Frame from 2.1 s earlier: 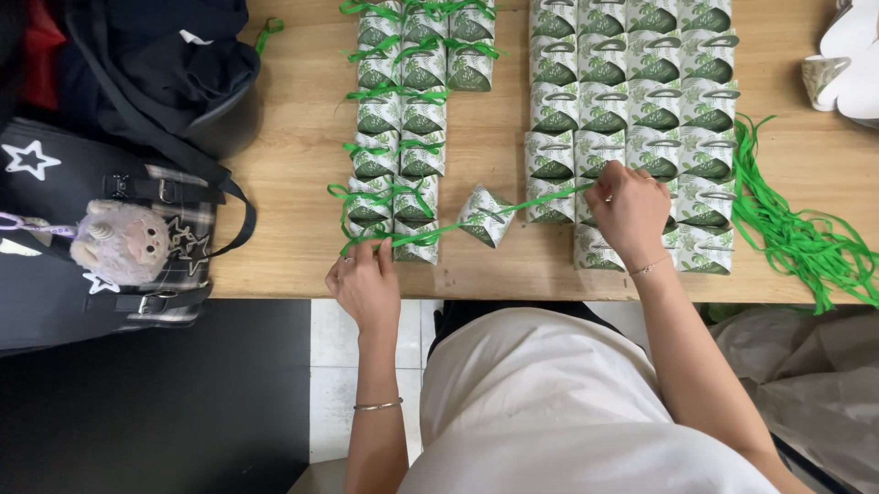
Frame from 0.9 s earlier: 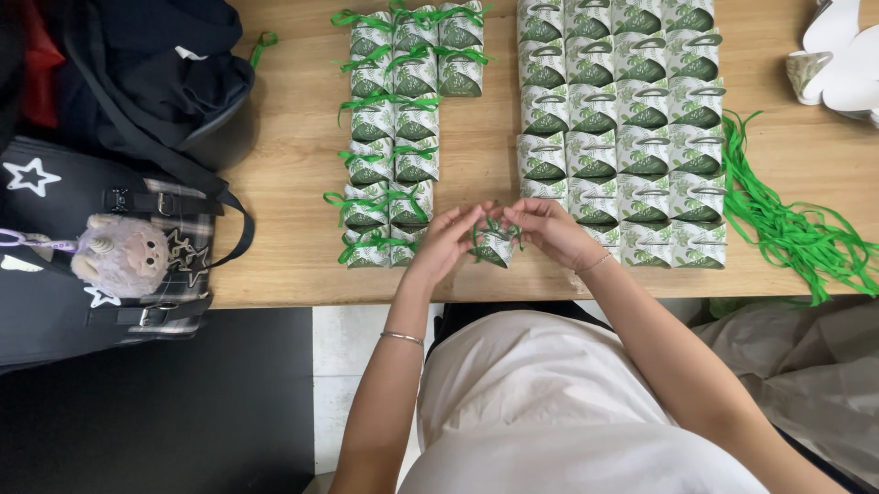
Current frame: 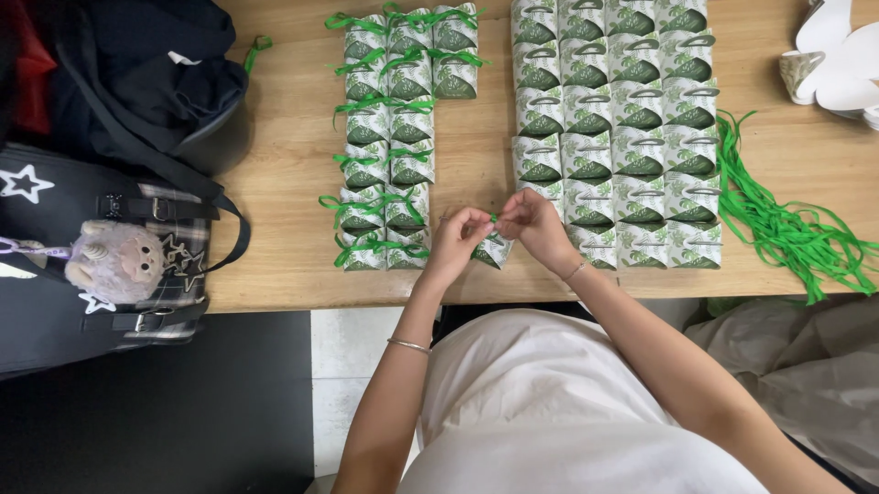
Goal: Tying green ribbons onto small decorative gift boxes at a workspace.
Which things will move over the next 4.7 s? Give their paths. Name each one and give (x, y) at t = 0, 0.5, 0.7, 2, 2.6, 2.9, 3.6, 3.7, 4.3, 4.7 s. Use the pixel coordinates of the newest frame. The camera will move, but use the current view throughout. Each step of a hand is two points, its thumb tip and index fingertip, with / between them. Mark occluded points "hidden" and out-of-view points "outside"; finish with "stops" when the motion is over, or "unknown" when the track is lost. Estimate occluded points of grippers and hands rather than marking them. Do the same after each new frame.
green and white patterned gift box: (492, 248) (484, 249) (484, 248) (490, 237) (487, 217) (482, 119) (473, 106) stops
green ribbon: (494, 222) (490, 228) (491, 228) (491, 233) (488, 204) (486, 109) (474, 93) stops
green and white patterned gift box: (544, 193) (544, 193) (544, 193) (544, 193) (544, 193) (544, 193) (575, 177) (577, 178) (553, 191) (523, 206)
left hand: (491, 226)/(488, 221) (484, 225)/(480, 221) (485, 232)/(481, 228) (467, 220)/(463, 215) (480, 208)/(478, 200) (475, 113)/(474, 101) (560, 199)/(559, 187) (566, 195)/(564, 178) (559, 185)/(555, 184) (677, 196)/(643, 152)
right hand: (501, 226)/(507, 211) (490, 235)/(490, 216) (493, 232)/(488, 220) (522, 240)/(525, 245) (552, 261)/(548, 256) (560, 266)/(555, 261) (730, 250)/(721, 246) (768, 236)/(763, 231) (737, 209)/(749, 207) (867, 153)/(863, 156)

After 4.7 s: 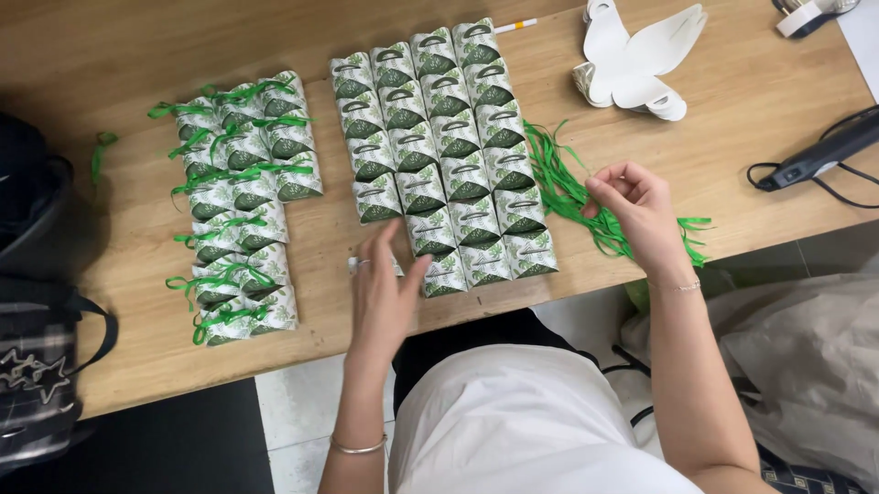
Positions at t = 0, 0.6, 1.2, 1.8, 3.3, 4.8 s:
green and white patterned gift box: (371, 266) (371, 266) (377, 276) (389, 279) (364, 281) (364, 280)
green ribbon: (588, 176) (438, 261) (398, 317) (380, 313) (331, 274) (327, 278)
left hand: (429, 256)/(391, 219) (439, 264)/(450, 263) (348, 297)/(343, 287) (351, 294)/(348, 288) (320, 272)/(324, 268) (322, 265)/(317, 260)
right hand: (592, 182)/(591, 185) (460, 240)/(447, 228) (390, 289)/(387, 289) (368, 288)/(366, 290) (343, 263)/(336, 255) (343, 266)/(351, 256)

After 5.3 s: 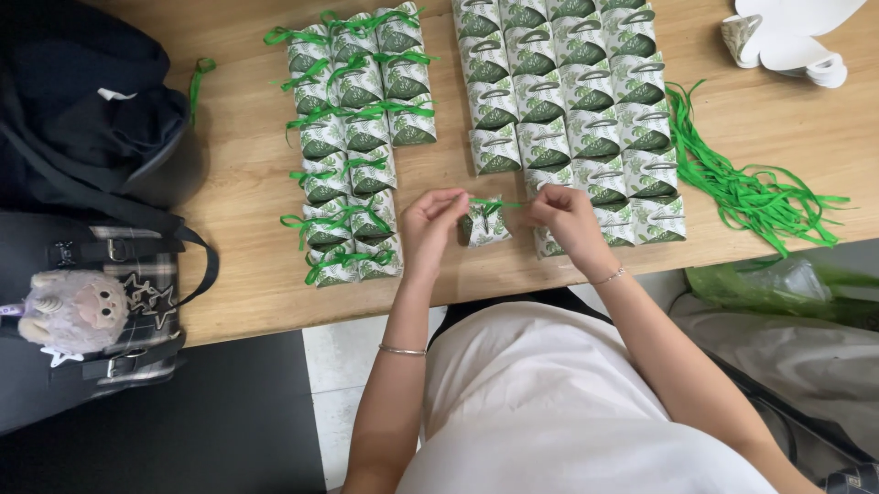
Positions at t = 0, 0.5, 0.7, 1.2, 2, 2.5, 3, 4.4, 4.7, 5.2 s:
green and white patterned gift box: (485, 224) (483, 225) (471, 211) (465, 215) (465, 208) (471, 231) (469, 229) (463, 228) (468, 222) (471, 221)
green ribbon: (489, 206) (481, 214) (469, 209) (467, 207) (462, 213) (462, 207) (461, 209) (459, 219) (468, 211) (471, 212)
left hand: (464, 199)/(464, 193) (400, 223)/(394, 210) (397, 220)/(392, 213) (455, 205)/(455, 195) (458, 212)/(462, 207) (463, 215)/(460, 210) (465, 213)/(456, 206) (464, 217)/(457, 210) (462, 215)/(458, 214) (462, 215)/(467, 218)
right hand: (532, 208)/(537, 218) (561, 200)/(575, 209) (553, 190)/(567, 195) (478, 216)/(483, 206) (479, 198)/(468, 199) (474, 203)/(465, 200) (473, 205)/(468, 199) (471, 218)/(464, 214) (486, 209)/(487, 189) (476, 219)/(475, 219)

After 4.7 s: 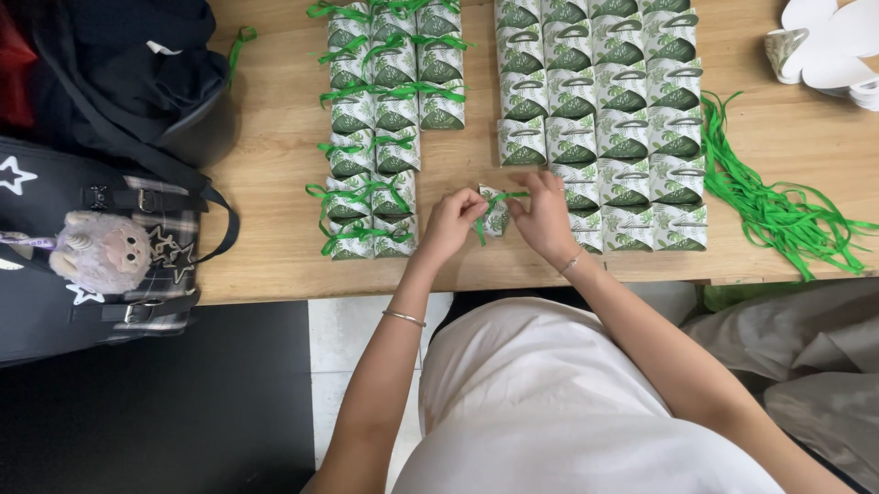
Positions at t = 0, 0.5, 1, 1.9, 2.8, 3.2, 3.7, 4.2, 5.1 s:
green and white patterned gift box: (492, 213) (494, 213) (490, 212) (465, 163) (447, 147) stops
green ribbon: (493, 202) (496, 203) (491, 209) (469, 164) (446, 138) stops
green and white patterned gift box: (522, 141) (522, 141) (522, 141) (522, 141) (567, 140) (549, 207) (611, 205) (664, 204) (664, 204)
left hand: (486, 206)/(482, 204) (485, 206)/(490, 210) (470, 202)/(466, 208) (459, 164)/(463, 157) (549, 145)/(551, 136) (520, 207)/(520, 200) (578, 223)/(574, 205) (693, 219)/(687, 210) (846, 192)/(843, 204)
right hand: (511, 201)/(515, 181) (500, 211)/(498, 211) (515, 212)/(519, 213) (546, 240)/(545, 230) (626, 272)/(626, 263) (761, 217)/(765, 212) (758, 195)/(765, 194) (776, 195)/(783, 195) (829, 238)/(803, 232)

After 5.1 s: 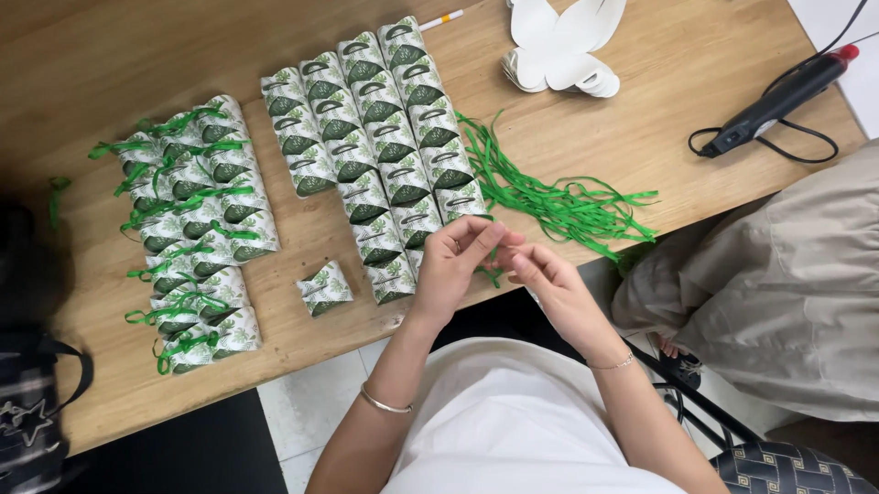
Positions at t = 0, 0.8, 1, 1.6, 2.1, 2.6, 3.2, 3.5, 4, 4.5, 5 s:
green and white patterned gift box: (324, 288) (257, 323) (281, 319) (292, 314) (295, 321) (296, 325) (296, 327) (312, 322) (308, 323) (307, 323) (288, 343)
green ribbon: (492, 261) (405, 302) (383, 336) (366, 335) (373, 329) (378, 330) (376, 327) (379, 327) (377, 325) (375, 324) (314, 313)
left hand: (491, 227)/(503, 235) (350, 327)/(342, 307) (312, 312)/(307, 304) (321, 309)/(326, 299) (318, 299)/(314, 297) (318, 303)/(315, 298) (318, 307)/(315, 299) (344, 290)/(343, 287) (338, 295)/(335, 290) (328, 295)/(323, 288) (237, 294)/(243, 292)
right hand: (510, 264)/(497, 261) (401, 278)/(398, 277) (356, 308)/(355, 309) (338, 302)/(343, 305) (342, 299)/(352, 298) (341, 299)/(350, 294) (340, 298)/(348, 294) (347, 299)/(350, 295) (342, 301)/(347, 295) (337, 305)/(349, 293) (358, 300)/(358, 294)

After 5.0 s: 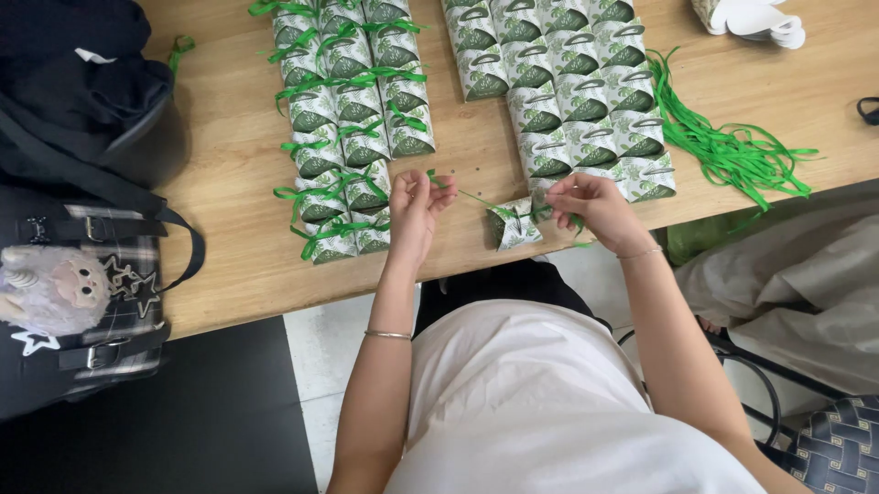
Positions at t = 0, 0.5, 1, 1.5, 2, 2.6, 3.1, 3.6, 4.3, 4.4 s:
green and white patterned gift box: (515, 224) (506, 216) (500, 206) (499, 207) (494, 204) (496, 202) (493, 197) (485, 197) (472, 200) (475, 202)
green ribbon: (503, 210) (515, 208) (535, 159) (531, 142) (510, 158) (499, 166) (493, 179) (487, 192) (472, 194) (478, 195)
left hand: (424, 177)/(427, 177) (471, 169)/(478, 158) (508, 156)/(517, 151) (526, 160)/(527, 150) (511, 159)/(504, 138) (494, 165)/(490, 153) (475, 170)/(467, 163) (358, 202)/(354, 202) (413, 202)/(395, 184) (458, 202)/(450, 176)
right hand: (555, 203)/(551, 198) (585, 194)/(572, 181) (568, 138)/(556, 144) (522, 164)/(516, 174) (525, 174)/(541, 150) (510, 175)/(508, 162) (524, 182)/(527, 185) (609, 181)/(619, 185) (537, 185)/(548, 150) (496, 202)/(503, 172)

